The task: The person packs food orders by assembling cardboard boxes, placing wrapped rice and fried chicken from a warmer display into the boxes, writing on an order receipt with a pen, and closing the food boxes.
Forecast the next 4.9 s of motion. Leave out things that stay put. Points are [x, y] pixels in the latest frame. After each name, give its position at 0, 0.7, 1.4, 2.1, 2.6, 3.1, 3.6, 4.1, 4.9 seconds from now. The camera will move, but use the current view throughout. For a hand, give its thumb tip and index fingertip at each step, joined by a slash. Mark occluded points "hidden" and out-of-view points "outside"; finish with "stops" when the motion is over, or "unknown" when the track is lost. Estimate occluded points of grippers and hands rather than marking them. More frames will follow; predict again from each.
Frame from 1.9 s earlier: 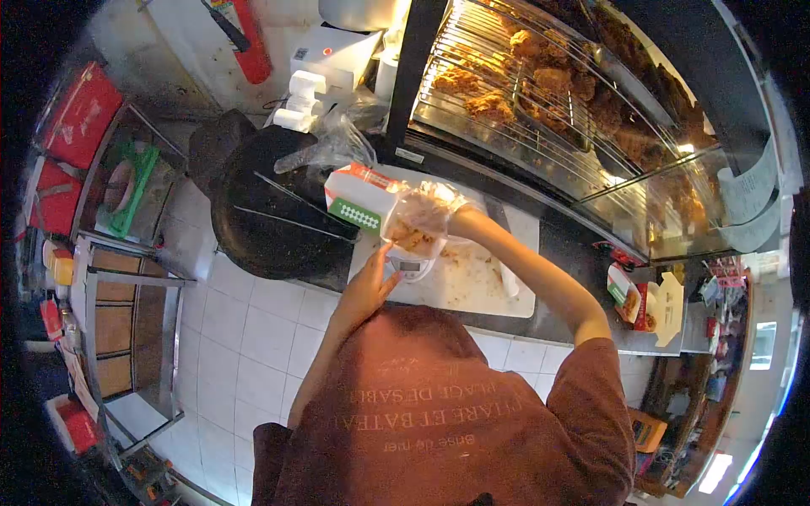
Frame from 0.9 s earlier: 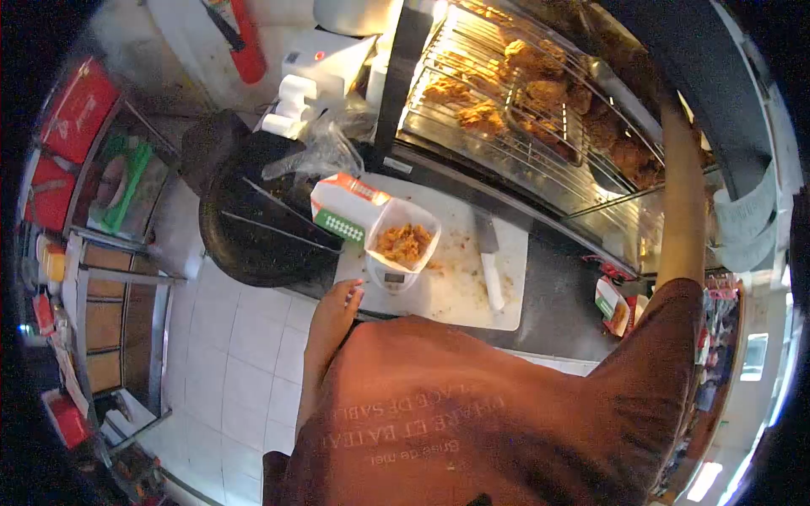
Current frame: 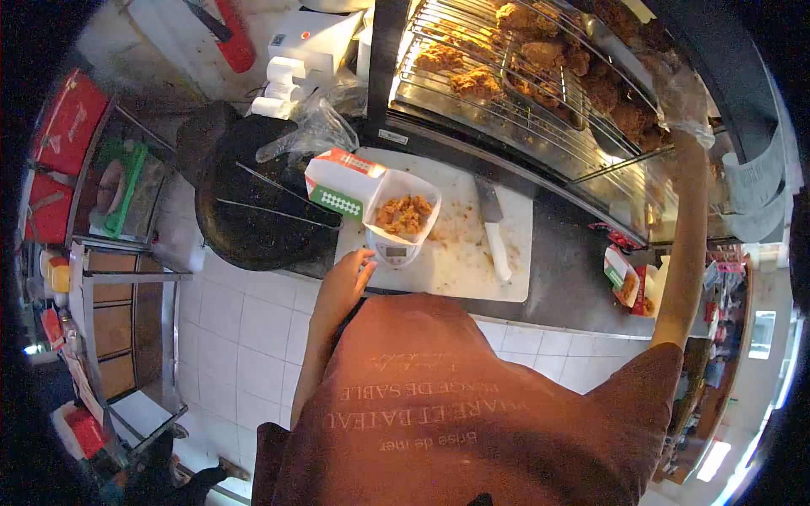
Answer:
left hand: [373, 267]/[369, 255] [365, 273]/[362, 261] [365, 270]/[363, 259] [366, 270]/[364, 259] [368, 270]/[365, 257] [354, 276]/[351, 265] [354, 278]/[353, 267] [357, 270]/[356, 258] [351, 270]/[349, 259]
right hand: [676, 102]/[678, 83] [651, 65]/[656, 51] [513, 125]/[526, 111] [625, 47]/[635, 31] [404, 191]/[406, 165] [635, 81]/[638, 60] [652, 52]/[658, 38] [655, 43]/[669, 42] [395, 181]/[404, 160]

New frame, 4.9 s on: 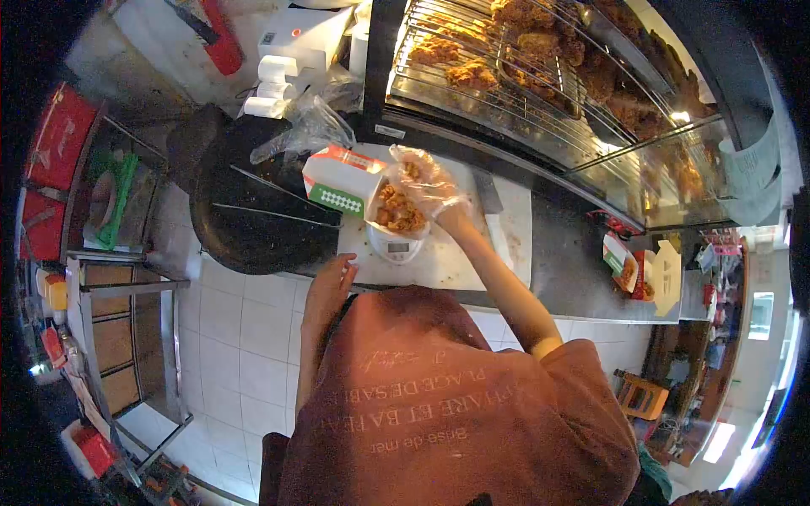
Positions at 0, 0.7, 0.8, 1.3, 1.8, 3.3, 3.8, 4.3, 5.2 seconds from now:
right hand: [397, 176]/[404, 154] [622, 54]/[631, 33] [640, 39]/[646, 21] [628, 12]/[631, 2] [401, 170]/[404, 159] [598, 10]/[608, 2] [606, 40]/[618, 31] [418, 199]/[420, 197] [652, 79]/[676, 71]

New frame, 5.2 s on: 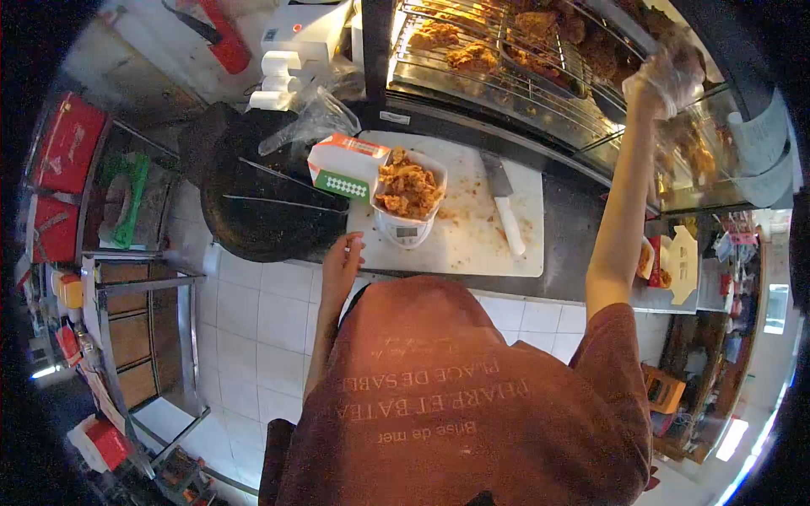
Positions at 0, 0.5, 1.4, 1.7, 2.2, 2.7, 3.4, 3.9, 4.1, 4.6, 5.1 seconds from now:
clamshell box of crispy chicken bits: [378, 177] [378, 177] [578, 235] [609, 253] [620, 266] stops
printed order receipt: [759, 139] [759, 139] [759, 139] [759, 139] [759, 139] [759, 139] [735, 278] [733, 323] [735, 307] [744, 281] [748, 280]
left hand: [358, 243]/[360, 236] [367, 197]/[373, 201] [569, 243]/[565, 241] [606, 255]/[598, 258] [652, 295]/[654, 286] [548, 222]/[558, 216] [724, 292]/[728, 251] [714, 323]/[726, 299] [715, 310]/[726, 286] [728, 292]/[734, 265] [732, 293]/[736, 270]
right hand: [653, 50]/[677, 41] [644, 157]/[656, 130] [664, 294]/[664, 291] [670, 308]/[669, 302] [638, 242]/[650, 234] [698, 245]/[703, 239] [714, 300]/[736, 269] [705, 337]/[717, 316] [707, 323]/[716, 303] [717, 270]/[715, 265] [695, 175]/[693, 173]

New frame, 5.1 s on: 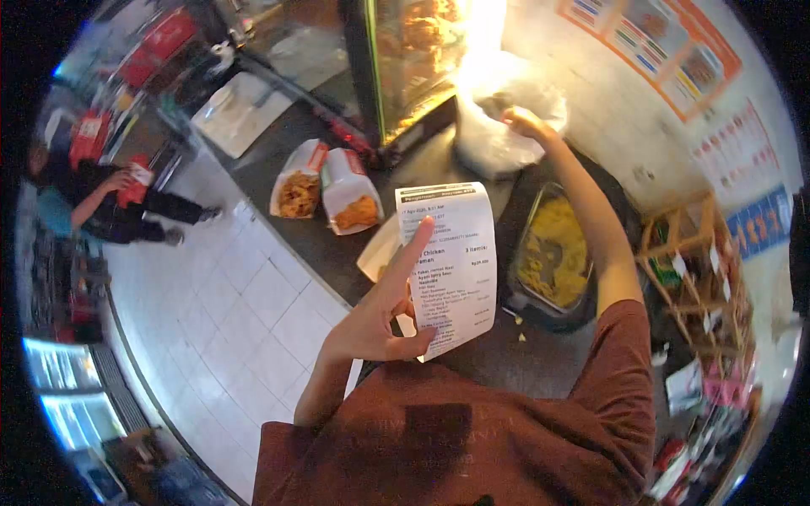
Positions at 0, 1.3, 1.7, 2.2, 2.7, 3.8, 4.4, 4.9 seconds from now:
large cardboard meal box with rice and chicken: [380, 256] [509, 296] [513, 301] [574, 365] [604, 372] stops
printed order receipt: [449, 268] [495, 308] [542, 336] [633, 377] [666, 391] [658, 393] [675, 415] [630, 419]
clear packet of red sauce: hidden hidden hidden hidden hidden [624, 370] [612, 378] [602, 384]
left hand: [433, 333]/[423, 224] [459, 350]/[452, 247] [491, 369]/[499, 274] [584, 400]/[599, 327] [640, 407]/[647, 357] [636, 409]/[652, 369] [655, 432]/[676, 392] [623, 417]/[645, 403]
right hand: [503, 115]/[503, 114] [550, 277]/[570, 247] [509, 346]/[511, 331] [622, 378]/[617, 366] [741, 336]/[742, 334] [655, 387]/[654, 382] [745, 381]/[745, 376] [648, 424]/[648, 427]

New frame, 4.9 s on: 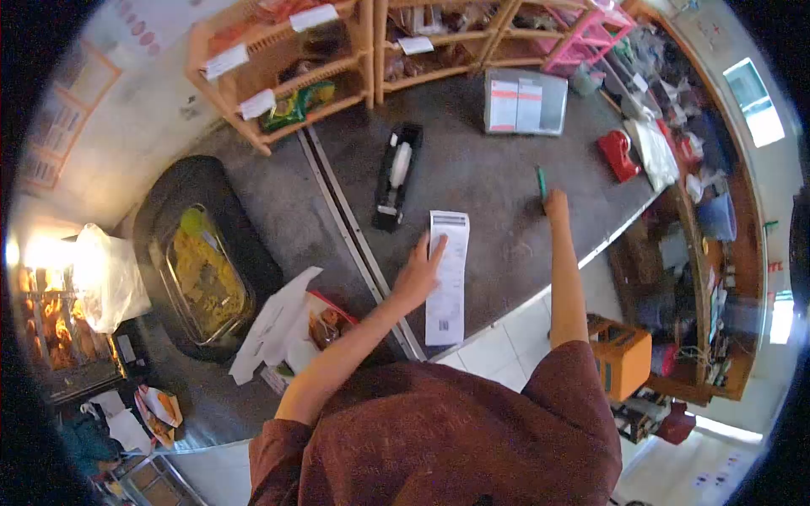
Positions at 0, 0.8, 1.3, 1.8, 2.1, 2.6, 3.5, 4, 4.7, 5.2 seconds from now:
large cardboard meal box with rice and chicken: [297, 331] [297, 331] [297, 331] [297, 331] [297, 331] [297, 331] [297, 331] [297, 331] [297, 331] [285, 351]
green pen: [542, 187] [464, 283] [471, 273] [467, 278] [479, 280] [484, 274] [455, 312] [476, 314] [416, 280] [416, 280]
right hand: [542, 192]/[548, 193] [444, 271]/[451, 273] [448, 266]/[456, 266] [447, 268]/[453, 271] [462, 265]/[464, 276] [475, 268]/[485, 261] [447, 292]/[441, 295] [470, 293]/[465, 295] outside outside

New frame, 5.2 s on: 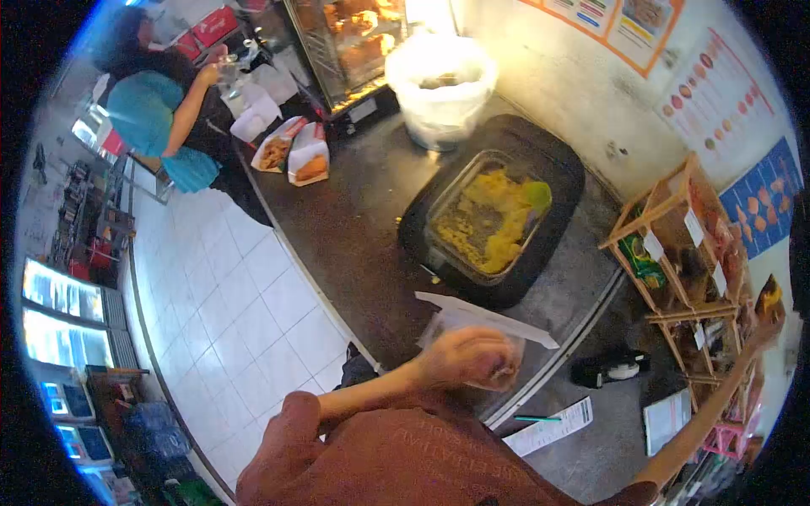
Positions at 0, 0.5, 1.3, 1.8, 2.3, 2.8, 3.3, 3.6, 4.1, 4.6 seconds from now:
clamshell box of crispy chicken bits: [277, 147] [277, 147] [290, 159] [334, 221] stops
clamshell box with one fried chicken piece: [309, 156] [309, 156] [319, 169] [375, 266] stops
large cardboard meal box with rice and chicken: [475, 339] [472, 346] [472, 346] [472, 346] [468, 351] [472, 353] [463, 365] [460, 363] [467, 357] [472, 358]
clear packet of red sauce: [769, 301] [383, 214] [377, 289] stops
left hand: [495, 358]/[505, 341] [243, 221]/[247, 215] [266, 171]/[269, 173] [293, 233]/[287, 219] [423, 344]/[425, 340] [440, 335]/[444, 325] [418, 376]/[443, 342] [429, 391]/[450, 352] [438, 383]/[466, 371] [444, 390]/[474, 374]
right hand: [749, 293]/[757, 284] [355, 194]/[350, 185] [331, 190]/[335, 191] [404, 319]/[407, 314] [511, 380]/[517, 378] [504, 382]/[514, 374] [480, 404]/[499, 379] [467, 399]/[481, 372] [491, 386]/[500, 370] [617, 376]/[600, 374]

